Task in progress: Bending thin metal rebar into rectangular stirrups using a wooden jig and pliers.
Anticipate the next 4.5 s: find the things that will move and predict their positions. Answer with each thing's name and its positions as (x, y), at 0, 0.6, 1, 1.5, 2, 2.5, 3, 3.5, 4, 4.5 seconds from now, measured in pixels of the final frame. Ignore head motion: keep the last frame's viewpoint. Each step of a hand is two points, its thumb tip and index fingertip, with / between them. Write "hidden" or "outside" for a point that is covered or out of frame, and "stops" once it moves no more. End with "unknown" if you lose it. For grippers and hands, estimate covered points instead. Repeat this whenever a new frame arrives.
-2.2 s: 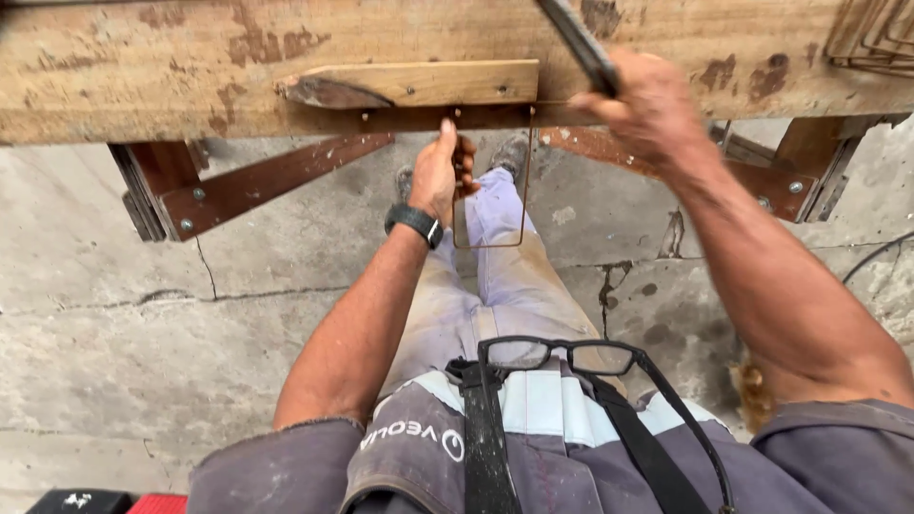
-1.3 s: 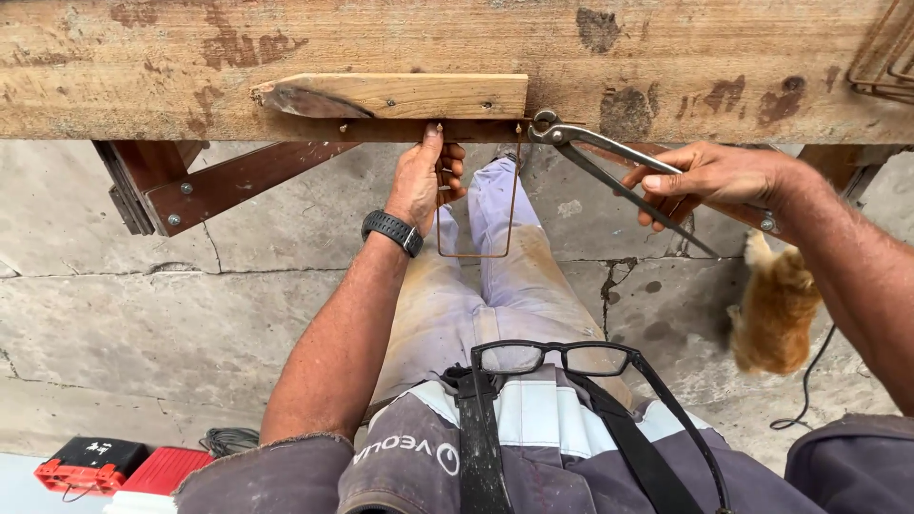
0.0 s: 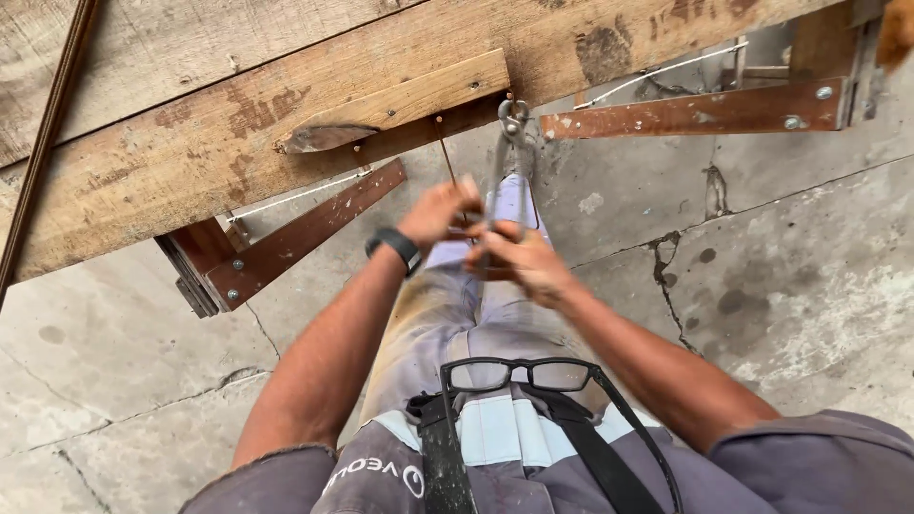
long steel pliers: (508, 178) (579, 186) (671, 198) (724, 331) (722, 294) (700, 267) (655, 279) (644, 288) (626, 309) (628, 294)
thin rusty rebar stirrup: (474, 178) (505, 178) (573, 87) outside hidden hidden hidden hidden hidden hidden
thin rusty rebar rod: hidden hidden hidden hidden hidden hidden hidden (59, 135) (202, 190) (275, 163)
left hand: (475, 189)/(477, 195) (489, 246)/(489, 242) (553, 200)/(552, 192) outside outside (83, 139)/(65, 136) (81, 120)/(64, 115) (75, 132)/(62, 121) (289, 130)/(301, 127) (329, 155)/(330, 153)
right hand: (481, 235)/(471, 232) (584, 220)/(590, 225) (649, 218)/(647, 237) (708, 349)/(704, 363) (687, 325)/(682, 338) (648, 355)/(656, 358) (655, 362)/(663, 364) (651, 345)/(657, 347) (624, 335)/(631, 350) (627, 323)/(631, 338)

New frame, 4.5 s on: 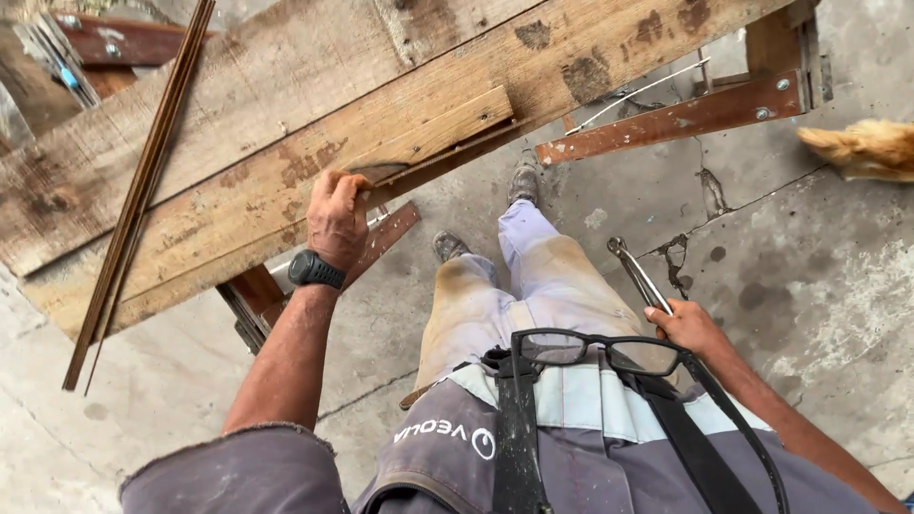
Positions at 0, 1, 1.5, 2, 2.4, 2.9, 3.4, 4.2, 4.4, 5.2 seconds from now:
long steel pliers: (644, 286) (612, 150) (594, 125) (574, 159) (516, 192) (489, 197) (534, 199) (589, 197) (575, 167) (563, 112)
thin rusty rebar rod: (321, 203) (344, 198) (340, 191) (343, 189) (347, 189) (349, 192) (328, 204) (298, 157) (349, 111) (469, 199)
left hand: (365, 191)/(366, 188) (355, 194)/(341, 180) (347, 201)/(335, 184) (351, 196)/(335, 186) (352, 196)/(331, 187) (359, 193)/(335, 186) (358, 192)/(348, 185) (309, 149)/(314, 155) (388, 150)/(388, 144) (291, 265)/(310, 236)
right hand: (648, 312)/(654, 326) (641, 157)/(617, 159) (623, 122)/(616, 148) (602, 213)/(607, 203) (492, 247)/(494, 242) (451, 236)/(457, 234) (532, 231)/(520, 230) (593, 226)/(577, 212) (572, 211)/(567, 209) (578, 166)/(585, 157)

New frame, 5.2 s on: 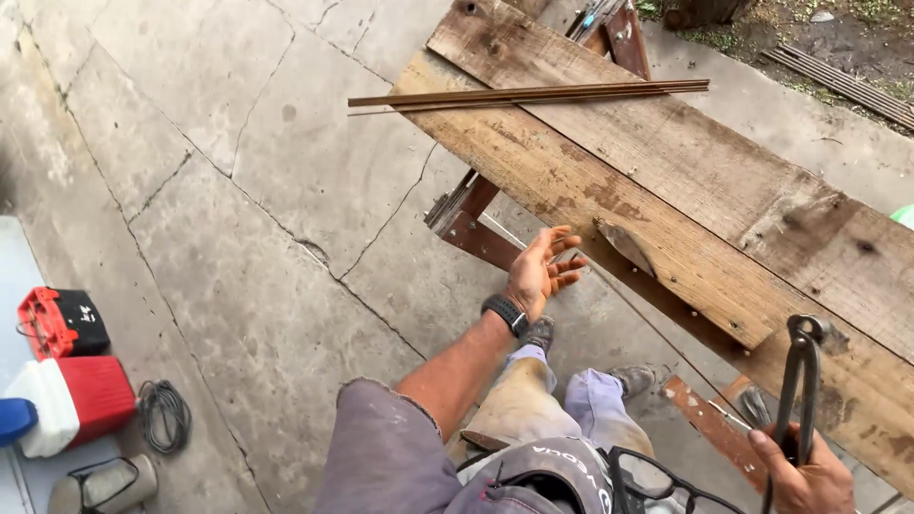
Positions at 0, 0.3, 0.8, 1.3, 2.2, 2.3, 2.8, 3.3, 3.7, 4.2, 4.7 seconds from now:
long steel pliers: (797, 400) (829, 402) (864, 381) (853, 377) (807, 442) (803, 439) (775, 440) (679, 402) (661, 380) stops
thin rusty rebar rod: (671, 347) (701, 355) (810, 394) (813, 400) (836, 412) (832, 411) (804, 411) (722, 396) (695, 400) stops
left hand: (543, 228)/(568, 230) (583, 270)/(586, 281) (622, 264)/(623, 276) (625, 270)/(619, 290) (622, 270)/(610, 287) (622, 271)/(610, 287) (620, 272)/(613, 290) (626, 272)/(616, 291) stops
right hand: (754, 435)/(765, 438) (794, 442)/(813, 446) (830, 411)/(841, 417) (815, 407)/(841, 417) (823, 465)/(788, 450) (821, 462)/(784, 449) (761, 496)/(772, 499) (625, 410)/(627, 412) (607, 372)/(612, 375) (603, 359)/(608, 363) (608, 362)/(611, 363)

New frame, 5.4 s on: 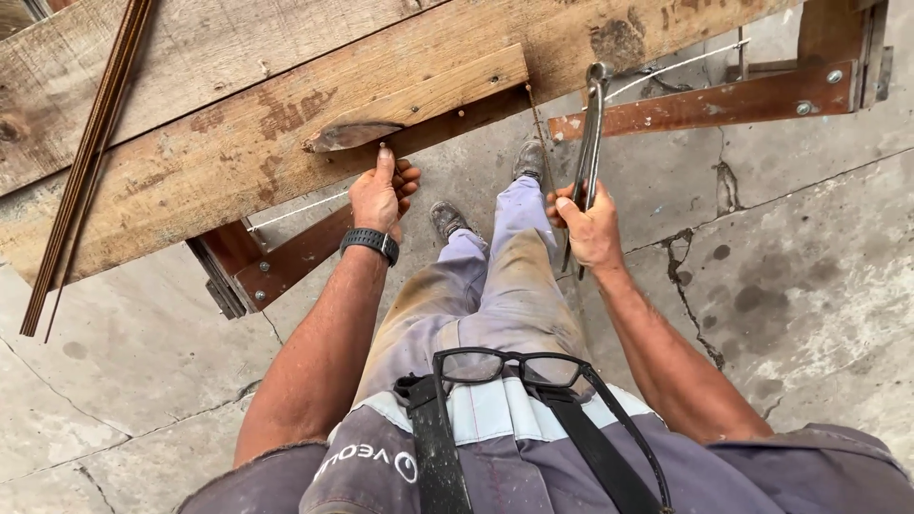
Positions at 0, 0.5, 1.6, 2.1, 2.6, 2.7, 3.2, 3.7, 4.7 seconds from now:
long steel pliers: (588, 157) (604, 131) outside (554, 3) (556, 17) (564, 13) (627, 20) (624, 107) (631, 93)
thin rusty rebar rod: (544, 150) (554, 142) (427, 9) (507, 86) (525, 82) (530, 81) (544, 76) (537, 79) (526, 91)
left hand: (385, 148)/(405, 165) (389, 152)/(400, 164) (389, 173)/(370, 156) (471, 170)/(492, 172) (471, 164)/(489, 169) (472, 164)/(490, 166) (451, 117)/(480, 130) stops
right hand: (559, 199)/(563, 194) (576, 188)/(580, 179) (551, 70)/(543, 56) (572, 54)/(573, 49) (571, 61)/(572, 54) (575, 60)/(593, 43) (644, 82)/(636, 63) (677, 114)/(644, 129) (685, 90)/(709, 131)

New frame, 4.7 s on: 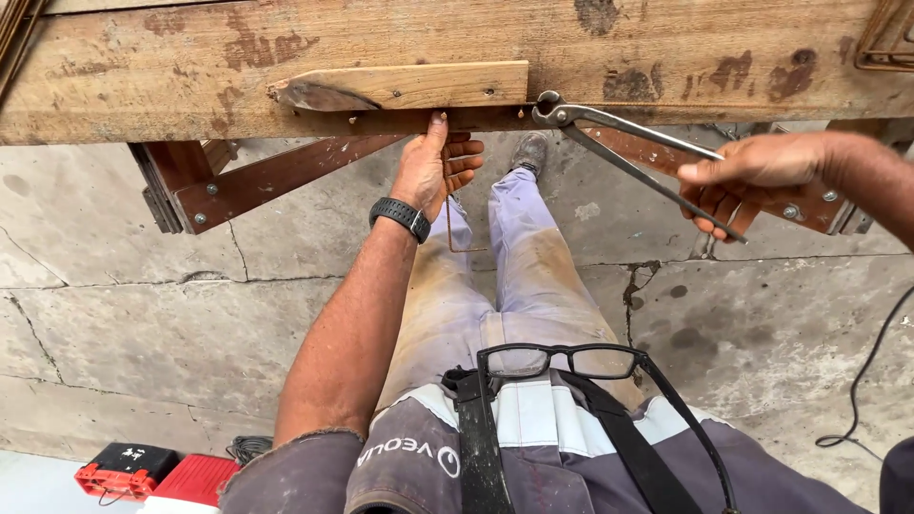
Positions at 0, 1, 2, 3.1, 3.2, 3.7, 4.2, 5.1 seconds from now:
long steel pliers: (631, 154) (496, 201) (476, 189) (569, 197) (573, 193) (583, 130) (578, 40) (639, 166)
thin rusty rebar rod: (528, 114) (509, 168) (496, 173) (497, 189) (496, 188) (427, 150) (436, 152) (456, 141)
left hand: (438, 114)/(466, 136) (440, 108)/(470, 135) (441, 106)/(474, 139) (454, 128)/(467, 149) (457, 132)/(466, 145) (320, 128)/(329, 118) (339, 134)/(365, 175) (348, 116)/(392, 152)
right hand: (681, 175)/(688, 222) (449, 263)/(444, 263) (416, 240)/(414, 246) (514, 269)/(525, 259) (524, 274)/(536, 261) (571, 229)/(582, 219) (579, 112)/(580, 104) (683, 215)/(652, 207)

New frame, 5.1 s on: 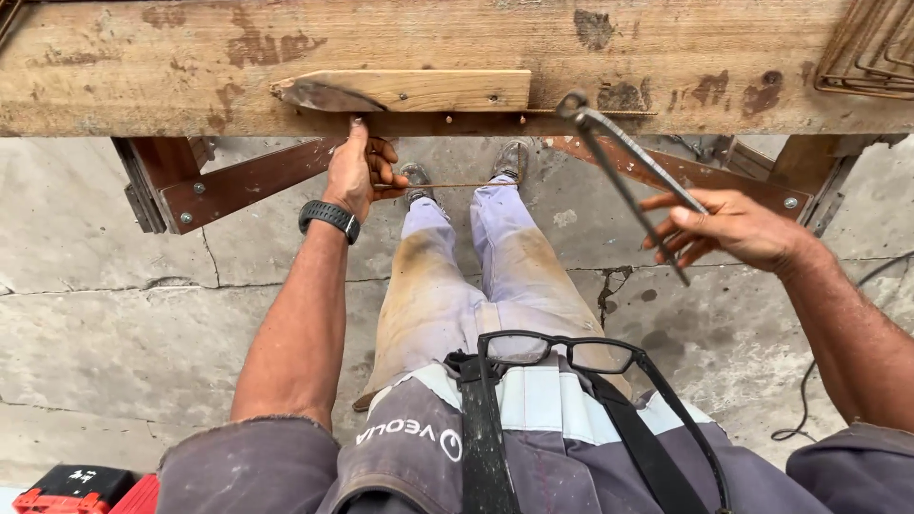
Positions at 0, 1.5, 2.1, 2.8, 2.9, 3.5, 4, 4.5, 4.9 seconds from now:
long steel pliers: (631, 171) (522, 207) (521, 211) (502, 210) (500, 209) (489, 208) (622, 183) (591, 95) (607, 54)
thin rusty rebar rod: (457, 146) (464, 150) (460, 153) (459, 155) (459, 154) (451, 152) (458, 150) (465, 148) (476, 121)
left hand: (352, 119)/(394, 155) (352, 115)/(393, 157) (352, 115)/(393, 156) (353, 117)/(393, 156) (353, 118)/(393, 157) (351, 117)/(392, 157) (445, 179)/(444, 166) (376, 126)/(393, 136) (363, 116)/(383, 125)
right hand: (674, 217)/(643, 210) (489, 283)/(490, 274) (509, 269)/(483, 243) (478, 262)/(456, 253) (474, 260)/(452, 251) (463, 256)/(439, 243) (569, 275)/(571, 255) (544, 138)/(563, 153) (556, 107)/(573, 114)

